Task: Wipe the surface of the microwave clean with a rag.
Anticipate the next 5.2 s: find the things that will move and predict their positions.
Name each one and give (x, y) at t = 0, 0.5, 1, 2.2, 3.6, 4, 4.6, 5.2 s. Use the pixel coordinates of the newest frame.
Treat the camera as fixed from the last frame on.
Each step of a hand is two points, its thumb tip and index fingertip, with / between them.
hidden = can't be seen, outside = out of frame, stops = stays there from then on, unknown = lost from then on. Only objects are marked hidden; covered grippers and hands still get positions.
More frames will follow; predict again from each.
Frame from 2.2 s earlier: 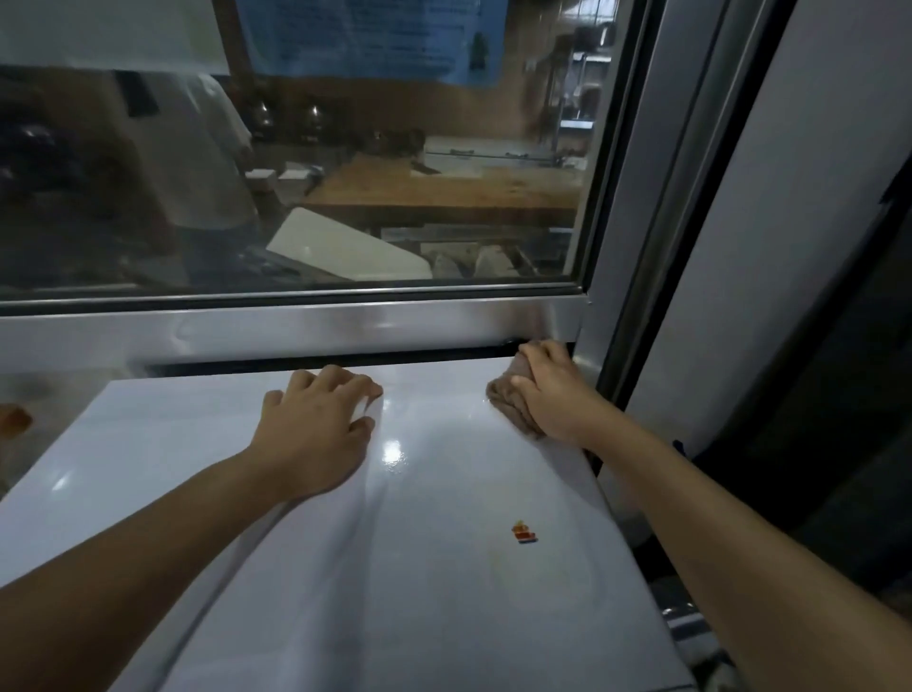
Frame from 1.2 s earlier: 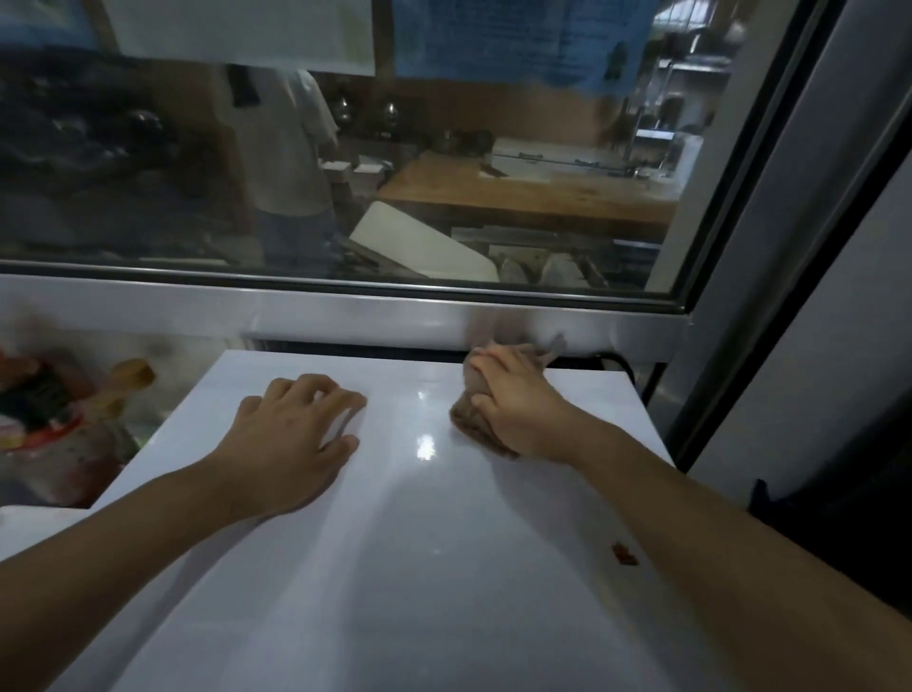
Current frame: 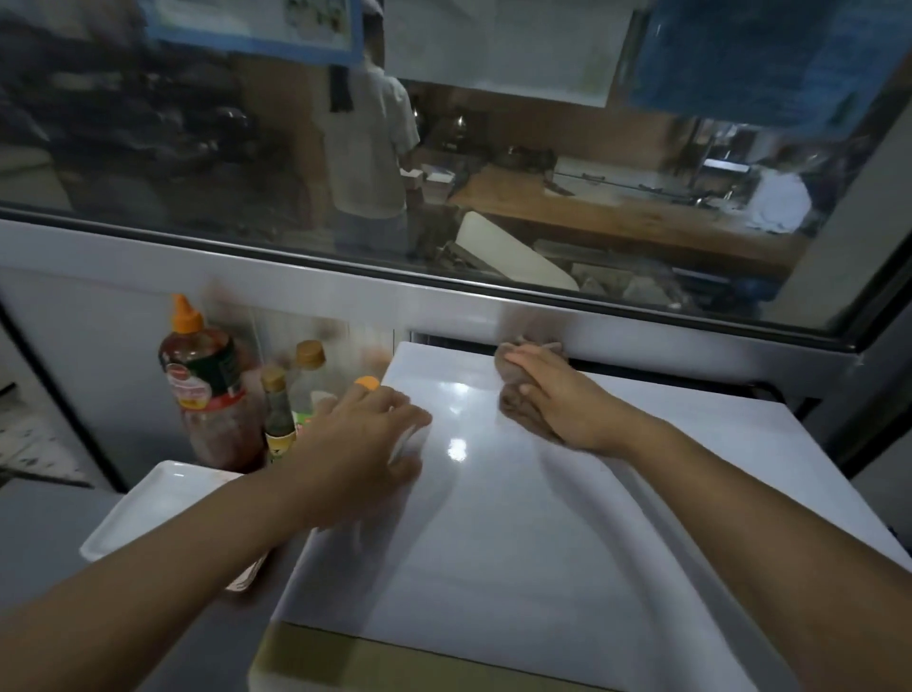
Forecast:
gray-brown cloth rag: (523, 390) (438, 377) (378, 397) (459, 493) (735, 476) (777, 442) outside (831, 642)
left hand: (426, 446)/(438, 403) (390, 473)/(403, 425) (363, 529)/(363, 446) (377, 500)/(418, 445) (616, 519)/(614, 481) (687, 533)/(689, 485) (687, 576)/(692, 527) (624, 617)/(624, 556)
right hand: (522, 383)/(504, 349) (434, 362)/(418, 332) (397, 408)/(360, 405) (478, 523)/(424, 466) (740, 502)/(708, 436) (785, 446)/(768, 410) outside (843, 691)/(754, 570)

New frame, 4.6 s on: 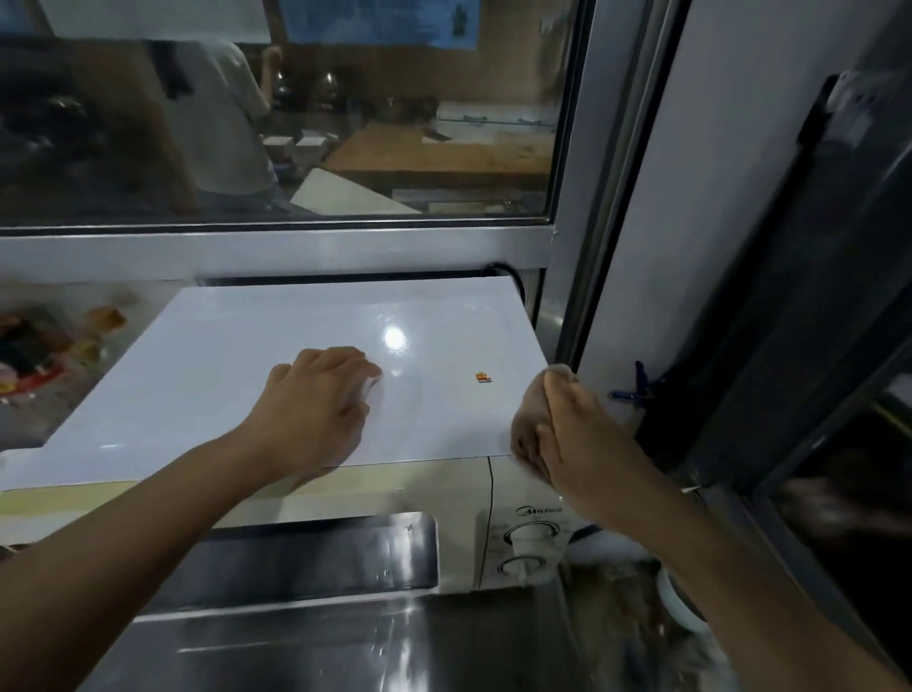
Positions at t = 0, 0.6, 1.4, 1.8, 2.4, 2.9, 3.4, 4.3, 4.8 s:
gray-brown cloth rag: (533, 424) (433, 409) (313, 359) (240, 360) (98, 390) (94, 379) (11, 478) (250, 475) (244, 470)
left hand: (358, 397)/(377, 367) (302, 431)/(317, 396) (85, 450)/(104, 415) (66, 466)/(79, 421) (26, 461)/(36, 410) outside outside (76, 507)/(97, 459) (157, 511)/(175, 461)
right hand: (528, 413)/(535, 372) (426, 433)/(396, 380) (307, 362)/(307, 326) (235, 364)/(224, 331) (103, 411)/(93, 376) (86, 381)/(100, 397) (17, 539)/outside (251, 514)/(248, 447) (247, 505)/(238, 453)

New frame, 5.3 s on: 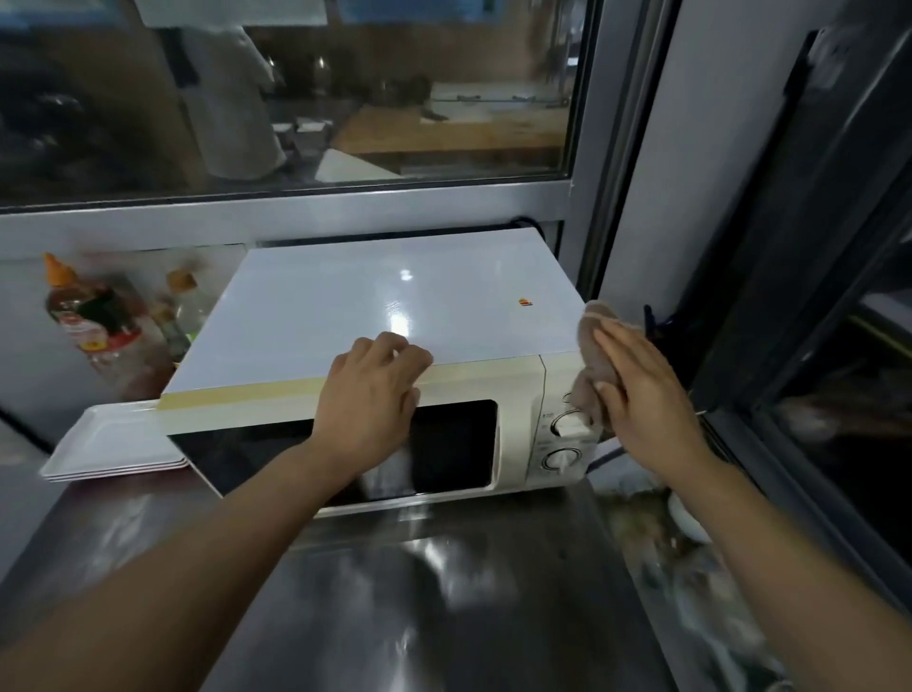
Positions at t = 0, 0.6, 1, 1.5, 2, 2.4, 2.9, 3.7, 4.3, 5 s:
gray-brown cloth rag: (593, 364) (589, 361) (601, 417) (592, 379) (539, 388) (515, 444) (518, 461) (513, 473) (593, 402) (600, 423)
left hand: (403, 384)/(424, 359) (427, 385)/(418, 369) (434, 379)/(418, 369) (418, 385)/(419, 366) (414, 383)/(422, 361) (413, 381)/(416, 365) (413, 378)/(418, 360) (413, 379)/(419, 359) (479, 373)/(492, 356) (479, 373)/(494, 355)
right hand: (600, 381)/(598, 328) (595, 375)/(593, 334) (603, 405)/(602, 386) (577, 392)/(625, 356) (525, 406)/(562, 366) (507, 447)/(531, 426) (492, 468)/(525, 459) (513, 480)/(536, 455) (589, 418)/(600, 396) (601, 409)/(615, 408)

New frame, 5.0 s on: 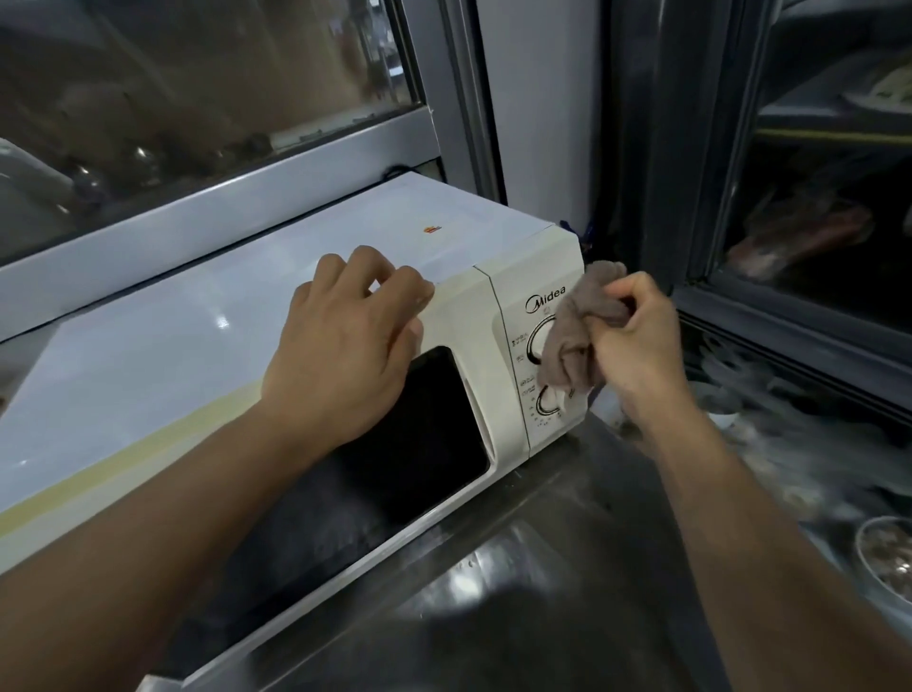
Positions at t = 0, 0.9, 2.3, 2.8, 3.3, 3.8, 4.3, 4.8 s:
gray-brown cloth rag: (580, 325) (584, 368) (586, 374) (549, 445) (530, 409) (575, 434) (578, 430) (595, 320)
right hand: (573, 312)/(588, 296) (582, 357)/(591, 350) (570, 365)/(585, 363) (555, 434)/(557, 431) (542, 406)/(540, 370) (592, 422)/(591, 415) (587, 423)/(582, 411) (588, 307)/(586, 282)

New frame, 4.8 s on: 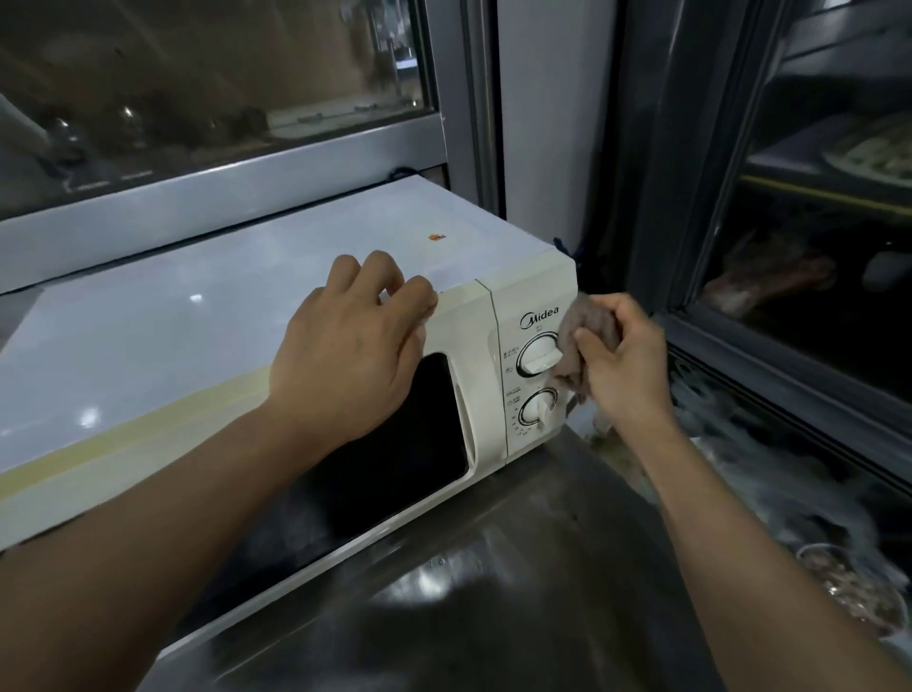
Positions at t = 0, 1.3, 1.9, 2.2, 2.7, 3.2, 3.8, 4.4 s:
gray-brown cloth rag: (583, 340) (512, 290) (482, 356) (491, 403) (490, 398) (488, 475) (512, 462) (462, 493)
left hand: (413, 321)/(416, 303) (312, 386)/(340, 350) (324, 383)/(334, 349) (325, 391)/(333, 349) (324, 391)/(331, 343) (323, 393)/(329, 343) (321, 391)/(327, 343) (143, 487)/(177, 404)
right hand: (577, 327)/(578, 303) (519, 299)/(503, 270) (447, 379)/(469, 351) (456, 425)/(486, 410) (452, 409)/(486, 398) (463, 468)/(494, 466) (524, 438)/(539, 437) (471, 482)/(492, 485)

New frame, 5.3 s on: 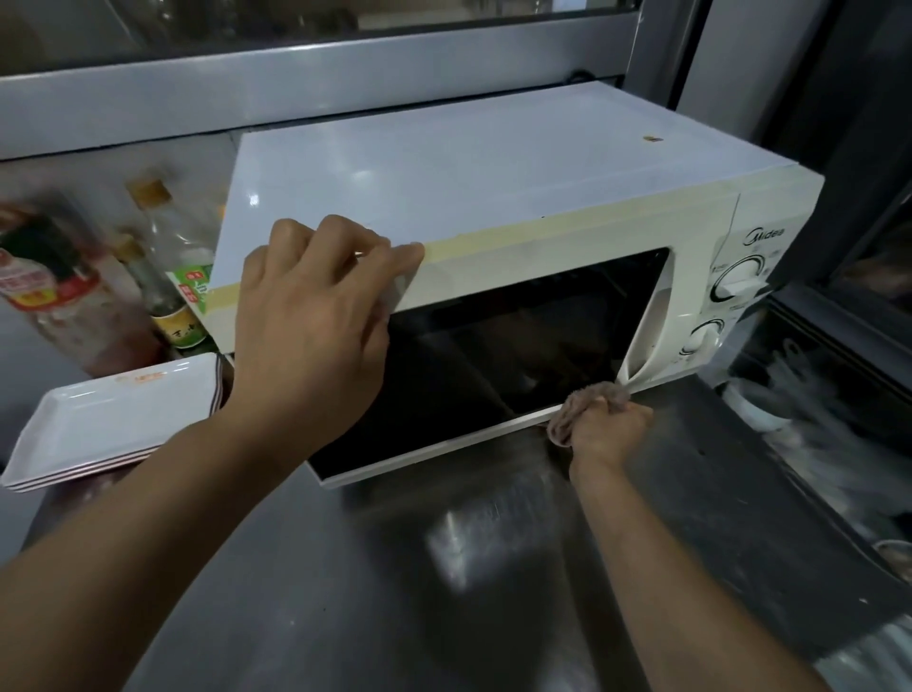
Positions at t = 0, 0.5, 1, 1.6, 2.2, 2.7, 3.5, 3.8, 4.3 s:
gray-brown cloth rag: (583, 408) (574, 382) (624, 278) (557, 294) (489, 316) (462, 416) (352, 349) (369, 441) (338, 448)
left hand: (372, 296)/(398, 247) (355, 307)/(401, 258) (346, 294)/(395, 260) (342, 294)/(394, 255) (338, 295)/(391, 251) (283, 283)/(322, 260) (190, 353)/(247, 274) (178, 364)/(242, 277) (173, 351)/(238, 273)
right hand: (595, 406)/(599, 394) (573, 389)/(591, 373) (621, 298)/(637, 271) (545, 308)/(561, 282) (477, 331)/(500, 309) (463, 417)/(475, 403) (357, 344)/(375, 336) (360, 453)/(375, 436) (328, 454)/(341, 439)

